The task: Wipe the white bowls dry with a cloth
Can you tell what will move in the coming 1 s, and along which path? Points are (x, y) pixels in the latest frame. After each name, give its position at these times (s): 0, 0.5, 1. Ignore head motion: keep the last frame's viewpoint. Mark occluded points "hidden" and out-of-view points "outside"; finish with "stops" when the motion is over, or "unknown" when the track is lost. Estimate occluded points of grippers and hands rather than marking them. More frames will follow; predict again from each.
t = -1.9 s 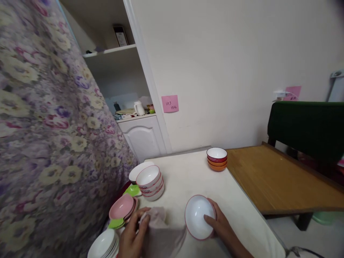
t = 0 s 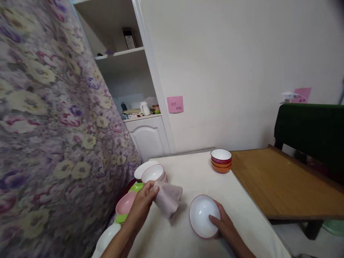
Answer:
pale cloth: (168, 198) (167, 217) (167, 235)

